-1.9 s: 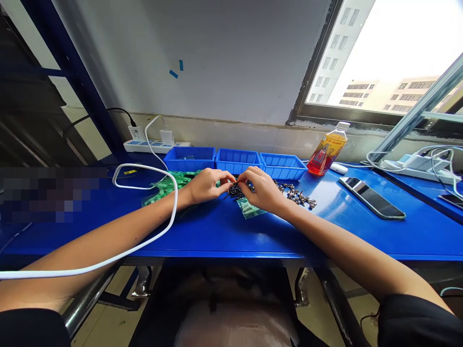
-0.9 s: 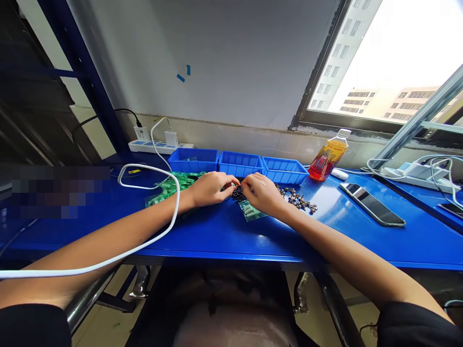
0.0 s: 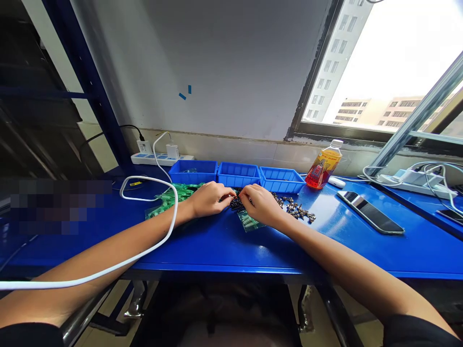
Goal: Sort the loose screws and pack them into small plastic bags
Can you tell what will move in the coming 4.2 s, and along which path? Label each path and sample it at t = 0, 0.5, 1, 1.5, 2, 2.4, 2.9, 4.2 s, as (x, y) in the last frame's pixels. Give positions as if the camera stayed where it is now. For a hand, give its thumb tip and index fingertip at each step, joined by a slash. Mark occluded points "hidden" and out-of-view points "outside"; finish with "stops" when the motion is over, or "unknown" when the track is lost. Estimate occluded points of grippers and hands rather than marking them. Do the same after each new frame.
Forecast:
small black screw: (238, 194) (238, 193) (246, 190) (258, 178) (261, 176) hidden hidden hidden
right hand: (241, 195)/(239, 202) (241, 195)/(239, 199) (248, 191)/(246, 196) (262, 177)/(259, 183) (263, 176)/(262, 180) (248, 186)/(247, 186) (238, 199)/(237, 197) (241, 194)/(240, 196)

